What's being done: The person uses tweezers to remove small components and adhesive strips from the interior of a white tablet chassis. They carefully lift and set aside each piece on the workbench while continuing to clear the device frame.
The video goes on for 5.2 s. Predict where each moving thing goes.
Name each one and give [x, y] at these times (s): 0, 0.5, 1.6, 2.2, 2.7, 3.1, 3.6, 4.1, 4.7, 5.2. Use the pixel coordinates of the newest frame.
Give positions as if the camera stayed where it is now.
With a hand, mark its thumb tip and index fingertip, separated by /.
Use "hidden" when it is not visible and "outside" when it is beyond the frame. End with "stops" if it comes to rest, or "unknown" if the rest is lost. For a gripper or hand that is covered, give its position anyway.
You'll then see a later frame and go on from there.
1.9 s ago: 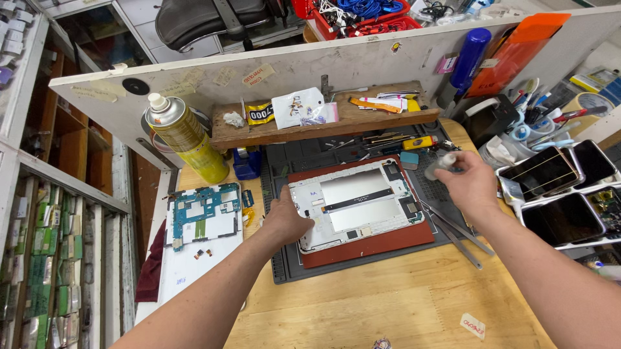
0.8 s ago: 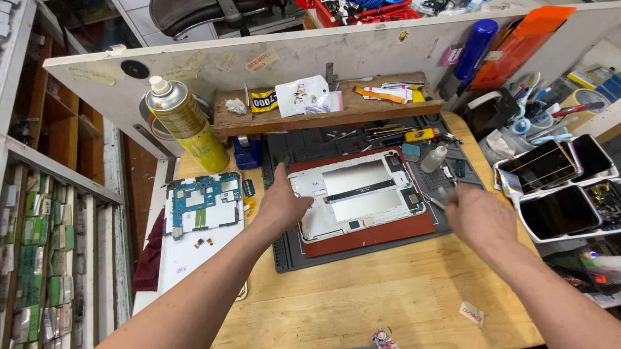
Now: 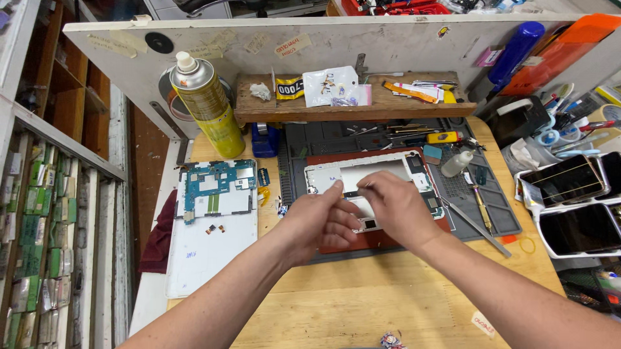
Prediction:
small clear plastic dropper bottle: [456, 164] [456, 164] [456, 164] [456, 164] [456, 164] [456, 164] [456, 164] [446, 169] [359, 196] [348, 193]
flat metal tweezers-like pry tool: [355, 193] [356, 168] [344, 167] [342, 165] [358, 164] [474, 202] [484, 196] [469, 164] [369, 187] [356, 187]
left hand: [342, 190]/[352, 212] [327, 194]/[325, 187] [323, 196]/[317, 191] [322, 200]/[317, 193] [321, 197]/[318, 191] [321, 200]/[319, 194] [318, 198]/[320, 192] [318, 199]/[320, 193] [310, 205]/[309, 195] [320, 220]/[317, 200]
right hand: [367, 191]/[364, 183] [350, 171]/[349, 173] [338, 171]/[335, 174] [332, 172]/[335, 176] [349, 169]/[348, 175] [459, 206]/[462, 201] [476, 202]/[477, 200] [436, 173]/[446, 162] [355, 204]/[364, 188] [350, 205]/[357, 191]

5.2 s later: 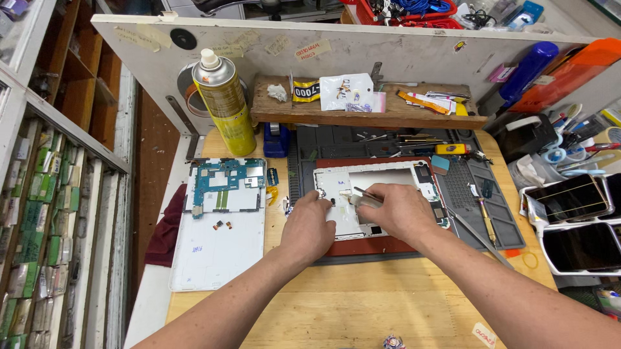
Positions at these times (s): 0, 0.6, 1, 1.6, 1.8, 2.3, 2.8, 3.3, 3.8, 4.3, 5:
small clear plastic dropper bottle: [361, 199] [360, 201] [369, 198] [370, 199] [370, 199] [435, 172] [457, 167] [427, 179] stops
flat metal tweezers-like pry tool: [367, 194] [365, 193] [372, 188] [372, 190] [372, 191] [444, 170] [467, 165] [503, 158] [356, 197] [344, 194] [316, 198]
left hand: [329, 224]/[326, 205] [330, 223]/[327, 204] [329, 224]/[327, 205] [330, 224]/[328, 208] [330, 223]/[328, 208] [330, 221]/[328, 202] [339, 205]/[336, 191] [361, 198]/[356, 197] [343, 216]/[343, 229] [323, 218]/[324, 228] [308, 209]/[303, 205]
right hand: [361, 212]/[367, 198] [360, 212]/[367, 200] [365, 208]/[372, 195] [366, 209]/[372, 195] [366, 209]/[373, 195] [429, 173]/[430, 170] [446, 174]/[462, 162] [490, 160]/[465, 168] [362, 185]/[348, 202] [356, 191]/[353, 196] [321, 201]/[316, 199]

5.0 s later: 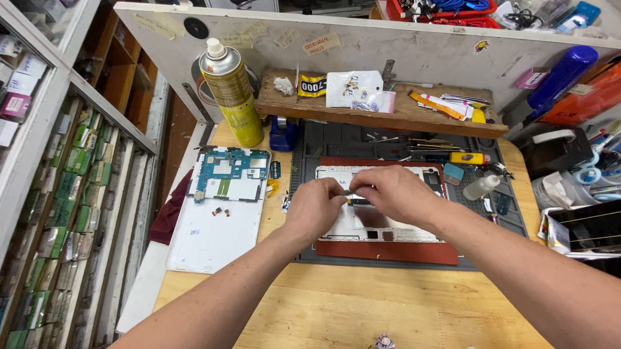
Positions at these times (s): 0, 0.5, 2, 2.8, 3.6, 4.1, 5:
flat metal tweezers-like pry tool: [353, 191] [350, 190] [346, 189] [350, 191] [348, 191] [364, 186] [473, 229]
left hand: [343, 201]/[339, 197] [337, 198]/[338, 190] [343, 200]/[338, 194] [344, 199]/[338, 193] [345, 200]/[337, 196] [340, 197]/[336, 193] [334, 215]/[322, 204]
right hand: [359, 194]/[353, 192] [361, 192]/[361, 191] [354, 195]/[360, 187] [352, 195]/[368, 191] [354, 196]/[368, 189] [363, 193]/[368, 191] [475, 238]/[484, 232]

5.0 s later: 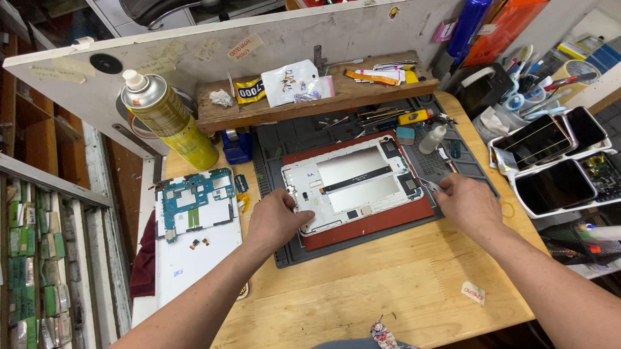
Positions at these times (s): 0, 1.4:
left hand: [305, 216]/[290, 209] [286, 215]/[270, 201]
right hand: [437, 194]/[443, 186] [403, 188]/[402, 174]

